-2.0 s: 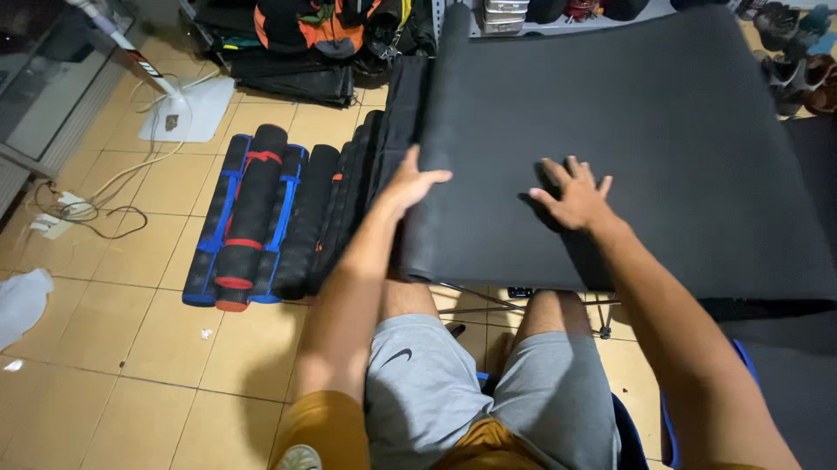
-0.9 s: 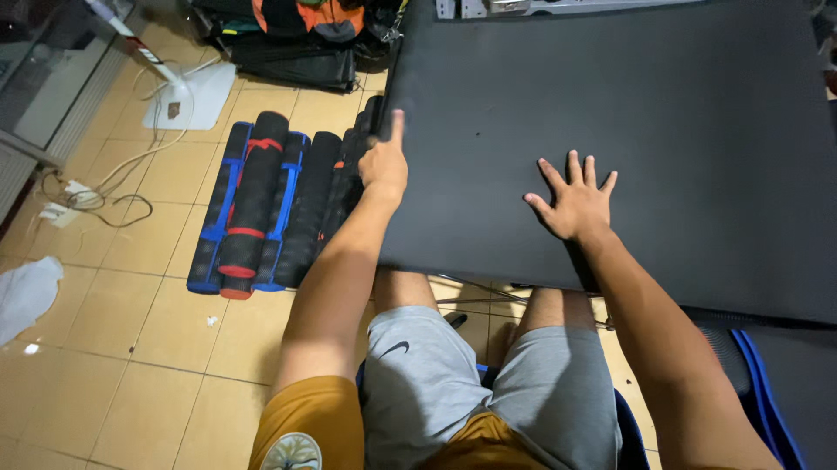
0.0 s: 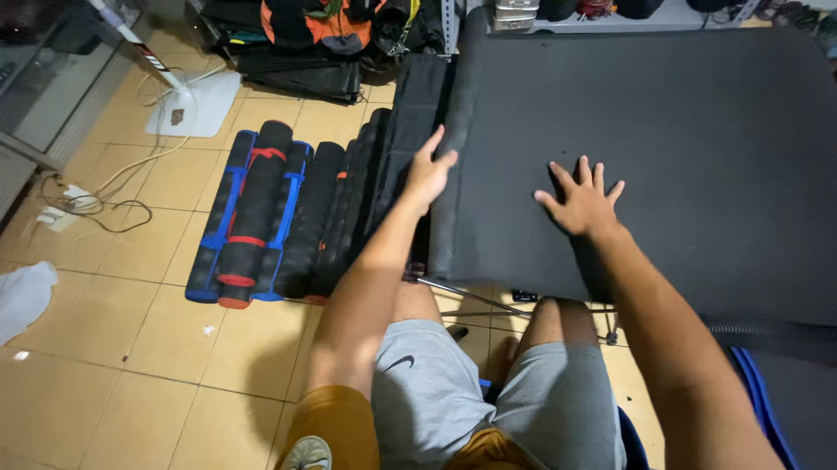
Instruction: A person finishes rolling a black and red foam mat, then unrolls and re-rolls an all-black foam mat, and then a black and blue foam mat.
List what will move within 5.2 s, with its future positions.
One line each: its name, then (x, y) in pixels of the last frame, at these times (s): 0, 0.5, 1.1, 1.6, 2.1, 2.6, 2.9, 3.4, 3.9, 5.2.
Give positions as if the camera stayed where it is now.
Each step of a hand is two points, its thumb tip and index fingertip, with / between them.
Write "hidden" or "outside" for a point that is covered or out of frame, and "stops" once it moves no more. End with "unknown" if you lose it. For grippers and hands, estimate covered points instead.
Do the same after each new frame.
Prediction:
all-black foam mat: (634, 167) (642, 168) (608, 165) (548, 155) (528, 141) (549, 153) (608, 152) (650, 179) (658, 169) (598, 182)
left hand: (453, 154)/(443, 127) (448, 181)/(439, 158) (402, 179)/(390, 156) (401, 181)/(387, 154) (400, 178)/(389, 152) (400, 180)/(391, 156) (404, 183)/(396, 158) (406, 181)/(393, 160) (404, 188)/(396, 176) (341, 161)/(347, 172)
right hand: (538, 192)/(552, 166) (537, 197)/(552, 170) (486, 187)/(476, 166) (411, 121)/(422, 83) (405, 91)/(421, 55) (419, 124)/(426, 96) (443, 222)/(442, 195) (590, 292)/(583, 309) (596, 251)/(581, 255) (701, 273)/(668, 263)

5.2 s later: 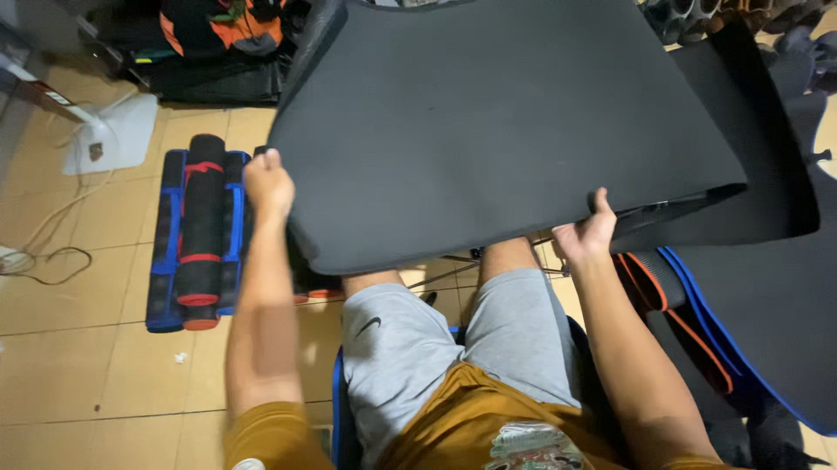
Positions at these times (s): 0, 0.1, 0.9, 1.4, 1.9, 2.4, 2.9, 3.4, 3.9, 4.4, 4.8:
all-black foam mat: (504, 124) (504, 125) (563, 66) (548, 103) (541, 101) (555, 117) (541, 111) (556, 111) (515, 119) (495, 130) (500, 122)
left hand: (270, 152)/(280, 163) (269, 153)/(278, 160) (442, 121)/(413, 39) (414, 121)/(431, 57) (400, 114)/(401, 54) (403, 97)/(416, 67) (420, 175)/(451, 138) (420, 103)/(433, 55) (319, 172)/(339, 104) (316, 222)/(331, 171) (369, 181)/(365, 122)
right hand: (601, 183)/(576, 183) (591, 168)/(569, 170) (489, 76)/(491, 84) (442, 180)/(460, 132) (468, 178)/(461, 161) (550, 189)/(540, 173) (560, 193)/(559, 167) (613, 181)/(618, 160) (586, 194)/(663, 167) (656, 184)/(645, 143) (578, 108)/(558, 106)

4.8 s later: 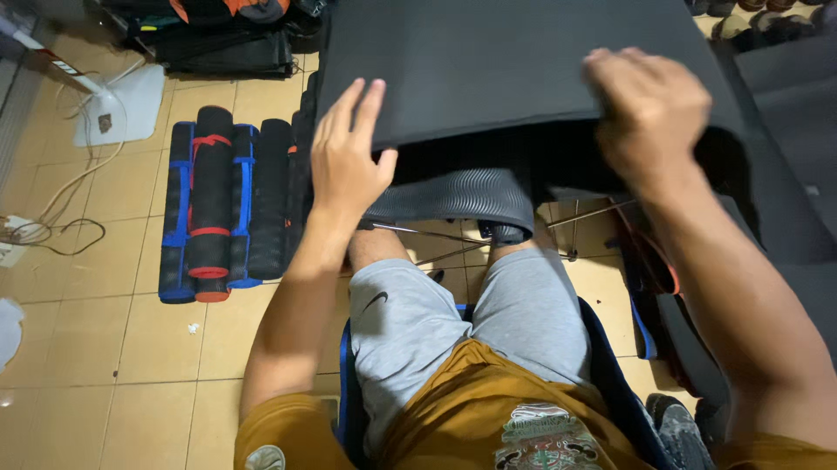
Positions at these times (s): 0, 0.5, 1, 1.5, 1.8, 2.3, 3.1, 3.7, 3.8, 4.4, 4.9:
all-black foam mat: (523, 85) (521, 110) (507, 127) (511, 124) (507, 111) (525, 108) (539, 119) (520, 108) (520, 106) (483, 98) (479, 110)
left hand: (383, 150)/(380, 84) (275, 169)/(283, 125) (364, 161)/(387, 129) (363, 169)/(379, 121) (360, 168)/(377, 120) (350, 187)/(383, 154) (376, 221)/(393, 192) (541, 220)/(573, 161) (536, 220)/(567, 164) (515, 58)/(503, 53) (443, 135)/(394, 84)
right hand: (610, 69)/(588, 67) (567, 193)/(546, 149) (503, 184)/(493, 169) (489, 225)/(512, 223) (574, 214)/(571, 195) (731, 184)/(731, 187) (743, 166)/(752, 180) (702, 156)/(656, 165) (703, 159)/(677, 158) (695, 143)/(715, 129) (696, 89)/(672, 94)

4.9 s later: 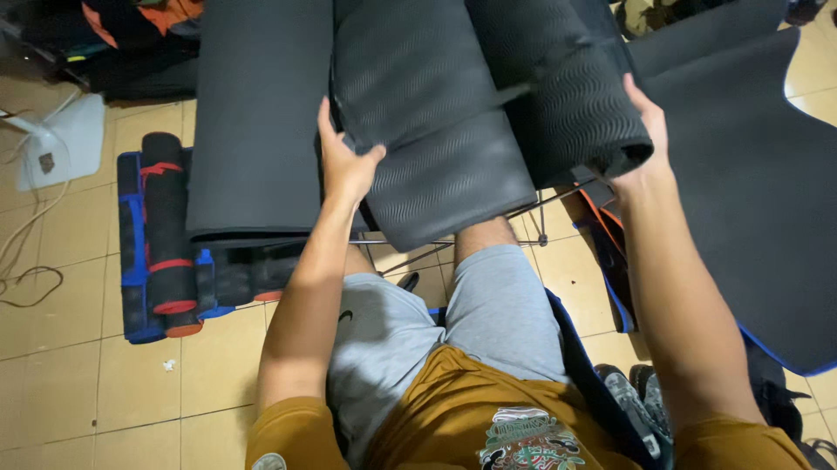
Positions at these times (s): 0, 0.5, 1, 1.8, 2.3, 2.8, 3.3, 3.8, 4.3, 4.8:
all-black foam mat: (412, 117) (374, 126) (355, 128) (355, 125) (349, 114) (347, 95) (348, 98) (348, 93) (354, 101) (361, 105)
left hand: (382, 145)/(323, 99) (385, 164)/(351, 114) (376, 129)/(372, 140) (379, 125)/(323, 94) (377, 119)/(362, 123) (343, 12)/(330, 48) outside (340, 38)/(324, 4) (388, 188)/(372, 171) (385, 157)/(344, 144)
right hand: (621, 74)/(598, 81) (549, 63)/outside (405, 247)/(383, 193) (376, 238)/(379, 198) (406, 130)/(405, 87) (396, 151)/(388, 120) (398, 153)/(385, 116) (393, 147)/(386, 118) (430, 111)/(430, 112) (489, 138)/(518, 88)

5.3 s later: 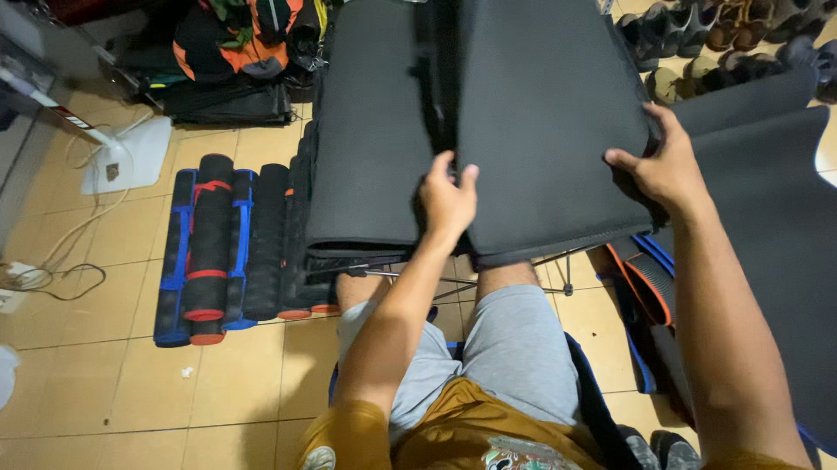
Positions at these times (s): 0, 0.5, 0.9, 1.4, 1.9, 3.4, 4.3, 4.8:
all-black foam mat: (477, 131) (491, 131) (490, 131) (487, 134) (540, 139) (539, 122) (538, 132) (538, 163)
left hand: (471, 168)/(455, 154) (503, 197)/(488, 155) (391, 181)/(351, 145) (349, 171)/(344, 161) (511, 168)/(472, 107) (509, 72)/(503, 55) (482, 220)/(445, 177) (473, 227)/(419, 180)
right hand: (608, 155)/(640, 107) (489, 147)/(495, 104) (478, 159)/(478, 128) (510, 147)/(517, 124) (512, 163)/(515, 145) (508, 210)/(517, 171) (572, 172)/(578, 167) (567, 207)/(641, 140)

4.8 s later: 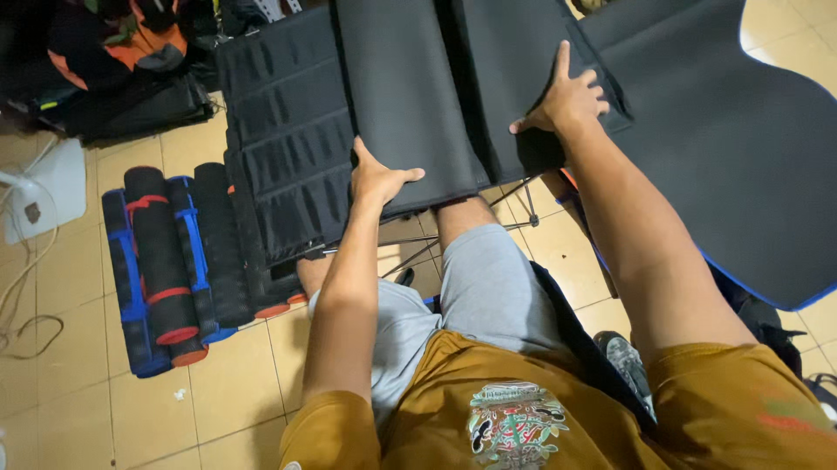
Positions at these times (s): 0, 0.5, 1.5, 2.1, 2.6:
all-black foam mat: (471, 91) (483, 78) outside (757, 162) (781, 133)
left hand: (420, 175)/(354, 138) (414, 168)/(364, 122) (748, 2)/outside (442, 83)/(435, 45) (349, 164)/(339, 120)
right hand: (510, 132)/(569, 43) (540, 118)/(592, 85) outside (720, 220)/(752, 212) (728, 168)/(751, 172)

